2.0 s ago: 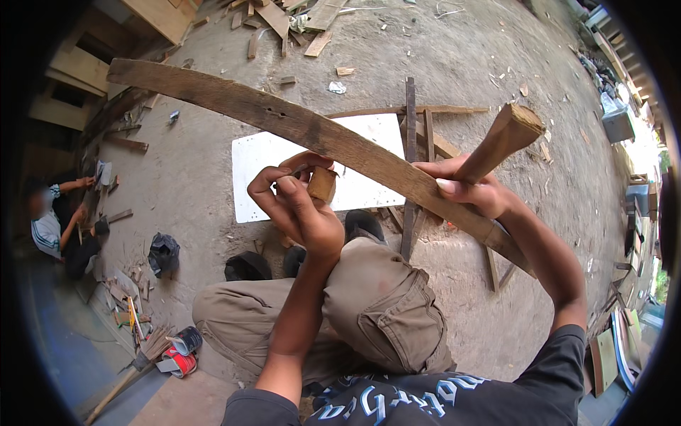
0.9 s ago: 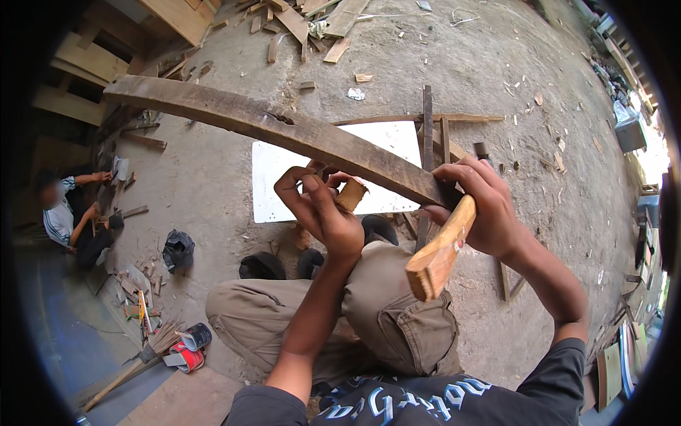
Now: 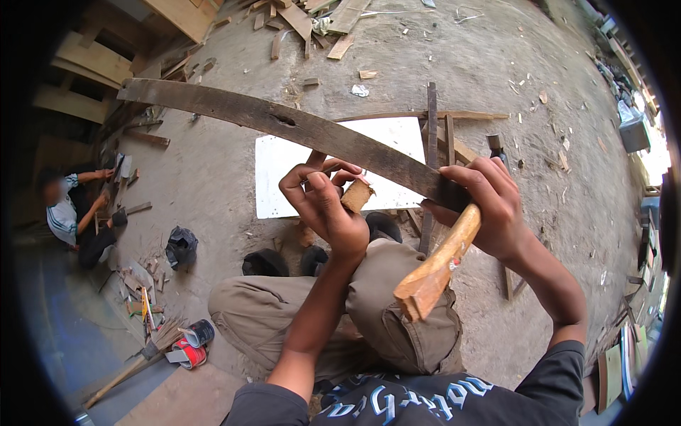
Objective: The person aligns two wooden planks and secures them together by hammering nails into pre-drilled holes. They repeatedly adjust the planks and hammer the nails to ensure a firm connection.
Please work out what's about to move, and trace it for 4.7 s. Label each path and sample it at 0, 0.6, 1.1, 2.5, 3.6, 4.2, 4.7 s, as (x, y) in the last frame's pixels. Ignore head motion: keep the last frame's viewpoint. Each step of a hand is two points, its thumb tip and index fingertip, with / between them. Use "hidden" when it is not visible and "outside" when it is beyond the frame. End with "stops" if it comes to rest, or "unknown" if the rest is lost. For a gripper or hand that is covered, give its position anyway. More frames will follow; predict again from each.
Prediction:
long wooden plank: (349, 147) (321, 166) (301, 180) (296, 210) (332, 331) (334, 326) (334, 324)
short wooden plank: (349, 191) (331, 206) (302, 214) (257, 286) (310, 357) (317, 371) (326, 383)
wooden-handled claw hammer: (458, 240) (436, 219) (388, 120) (372, 151) stops
metal nail: hidden (314, 182) (275, 200) (199, 253) (264, 338) (281, 356) (298, 370)
left hand: (313, 172)/(314, 164) (289, 183)/(298, 177) (252, 193)/(260, 187) (171, 264)/(190, 246) (233, 347)/(245, 332) (248, 367)/(259, 348) (268, 380)/(275, 358)
right hand: (436, 209)/(449, 172) (404, 213)/(406, 176) (376, 130)/(392, 132) (408, 227)/(366, 253) (389, 350)/(377, 356) (398, 357)/(387, 360) (413, 355)/(401, 367)

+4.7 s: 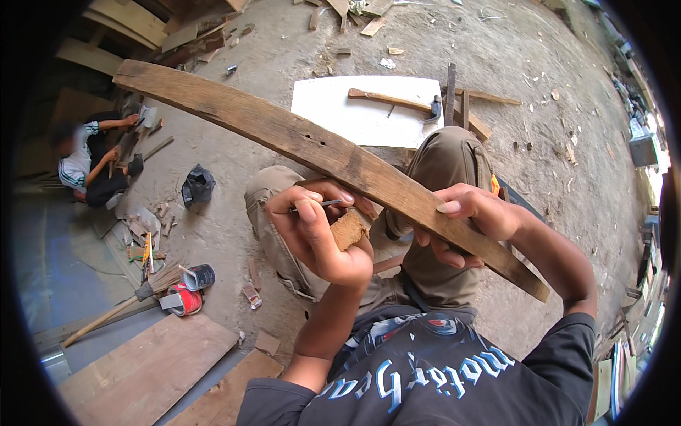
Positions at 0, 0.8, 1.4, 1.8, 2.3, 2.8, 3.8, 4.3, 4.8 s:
long wooden plank: (367, 175) (368, 180) (394, 193) (404, 197) (411, 198) (407, 195) (378, 197) (336, 165) (335, 172)
short wooden plank: (354, 225) (357, 231) (353, 218) (358, 215) (370, 213) (327, 182) (309, 181) (334, 199) (338, 206)
metal nail: (329, 202) (334, 208) (320, 189) (321, 182) (333, 178) hidden hidden hidden hidden
left hand: (296, 205)/(306, 194) (298, 210)/(308, 201) (285, 187)/(299, 182) (290, 181)/(304, 179) (307, 176)/(324, 178) (271, 142)/(284, 138) (248, 144)/(264, 133) (281, 154)/(291, 138) (284, 165)/(294, 150)
right hand: (440, 208)/(425, 241) (450, 238)/(427, 243) (456, 161)/(412, 246) (456, 158)/(409, 245) (459, 157)/(403, 243) (418, 131)/(369, 208) (346, 172)/(346, 187) (383, 208)/(393, 167) (391, 214)/(395, 171)

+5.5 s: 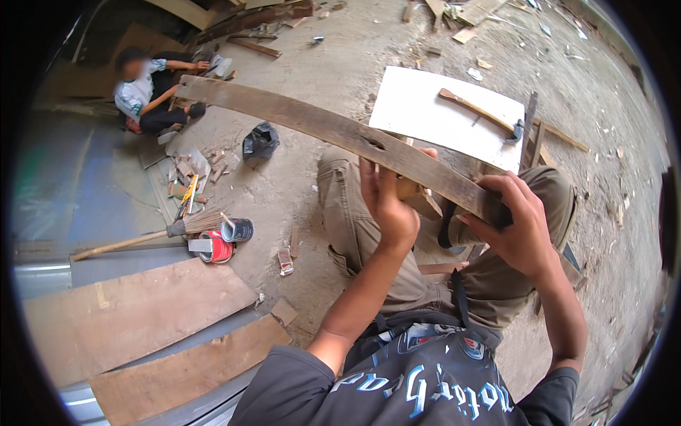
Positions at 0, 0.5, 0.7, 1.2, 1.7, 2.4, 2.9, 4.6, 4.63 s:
long wooden plank: (415, 166) (418, 168) (419, 179) (435, 195) (444, 200) (419, 188) (418, 188) (454, 189) (455, 190)
short wooden plank: (417, 194) (418, 198) (415, 205) (405, 210) (393, 205) (408, 204) (407, 208) (422, 229) (423, 230)
left hand: (385, 159)/(394, 147) (384, 165)/(385, 149) (372, 168)/(381, 155) (357, 173)/(375, 156) (350, 172)/(376, 154) (375, 175)/(382, 158) (368, 180)/(387, 161) (384, 185)/(399, 183) (384, 185)/(400, 183)
right hand: (470, 221)/(483, 183) (475, 223)/(485, 187) (471, 222)/(482, 188) (473, 238)/(507, 201) (487, 241)/(528, 216) (497, 240)/(535, 228) (489, 244)/(528, 214) (437, 258)/(450, 226) (436, 257)/(449, 226)

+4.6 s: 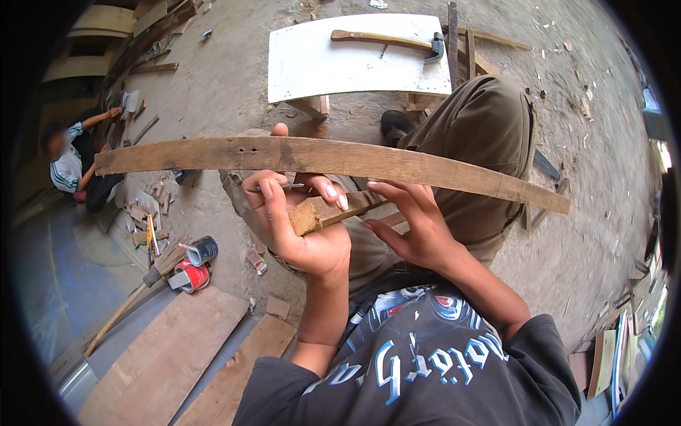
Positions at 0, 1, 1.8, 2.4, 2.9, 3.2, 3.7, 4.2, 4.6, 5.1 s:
long wooden plank: (346, 159) (332, 151) (333, 142) (325, 148) stops
short wooden plank: (338, 209) (422, 216) (426, 152) (444, 167) (438, 173) (487, 108) (475, 76) (442, 60) (428, 52) (449, 48)
metal nail: (291, 185) (302, 175) (285, 175) (294, 187) (285, 199) (265, 143) hidden hidden hidden hidden
left hand: (261, 188)/(278, 176) (271, 176)/(290, 168) (270, 179)/(283, 169) (281, 188)/(291, 181) (271, 203)/(280, 193) (274, 140)/(273, 137) (314, 121)/(312, 119) (327, 114)/(322, 111) (325, 114)/(321, 111) (310, 114)/(310, 105)
right hand: (377, 224)/(376, 187) (395, 233)/(394, 199) (397, 184)/(407, 152) (424, 192)/(430, 159) (461, 177)/(436, 136) (509, 106)/(433, 55) (424, 109)/(412, 77) (370, 128)/(356, 105) (359, 136)/(347, 110) (365, 149)/(343, 131)

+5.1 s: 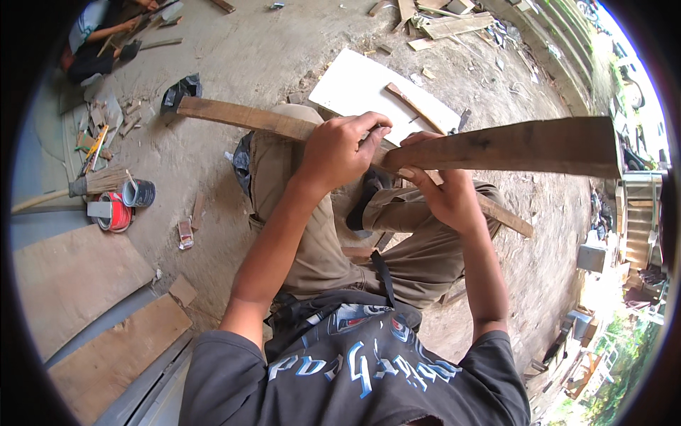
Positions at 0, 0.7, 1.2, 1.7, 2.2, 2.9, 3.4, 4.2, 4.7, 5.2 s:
long wooden plank: (380, 158) (380, 158) (380, 158) (380, 158) (380, 159) (377, 159) (392, 162) (401, 168) stops
short wooden plank: (498, 148) (487, 126) (489, 150) (492, 150) (488, 148) (481, 153) (444, 97) (384, 94) (389, 88) (390, 85)
left hand: (385, 130)/(385, 124) (391, 129)/(394, 112) (394, 140)/(395, 123) (396, 142)/(391, 107) (376, 159)/(383, 140) (388, 176)/(388, 143) (389, 176)/(385, 140) (386, 174)/(386, 147) (387, 174)/(381, 145) (382, 173)/(380, 148)
right hand: (411, 174)/(409, 155) (398, 166)/(405, 147) (397, 173)/(403, 148) (400, 171)/(406, 148) (399, 170)/(403, 148) (411, 182)/(406, 155) (407, 152)/(399, 139) (401, 152)/(393, 140) (443, 176)/(447, 161) (411, 166)/(376, 175)

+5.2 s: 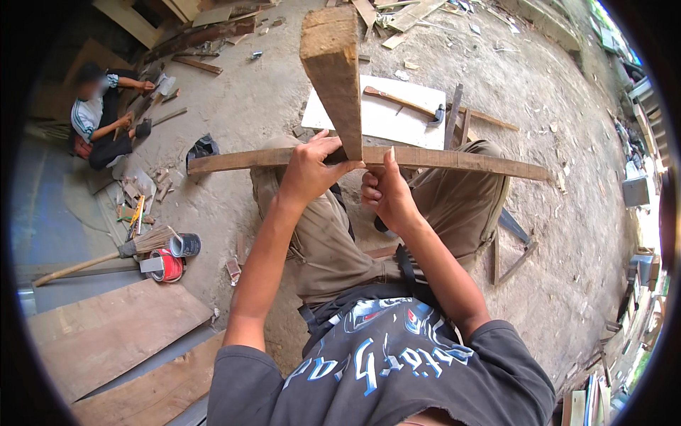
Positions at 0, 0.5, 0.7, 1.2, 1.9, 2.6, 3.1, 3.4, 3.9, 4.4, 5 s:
long wooden plank: (375, 155) (380, 156) (379, 158) (381, 158) (377, 156) (345, 156) stops
short wooden plank: (338, 91) (371, 103) (372, 110) (396, 120) (345, 91) (293, 145) (287, 120) (330, 70) (401, 55) (405, 78) (411, 81)
left hand: (362, 166)/(353, 146) (357, 168)/(352, 140) (356, 170)/(351, 140) (372, 183)/(356, 122) (355, 136)/(345, 133) (249, 121)/(270, 119) (253, 100)/(270, 97) (343, 66)/(351, 43) (346, 106)/(352, 95) (357, 172)/(353, 150) (367, 166)/(362, 137)
right hand: (388, 152)/(365, 171) (372, 138)/(348, 163) (368, 136)/(339, 165) (365, 134)/(339, 143) (367, 139)/(354, 170) (344, 190)/(349, 163) (345, 146)/(354, 117) (374, 139)/(370, 111) (369, 139)/(376, 120) (361, 155)/(368, 135) (363, 158)/(368, 133)

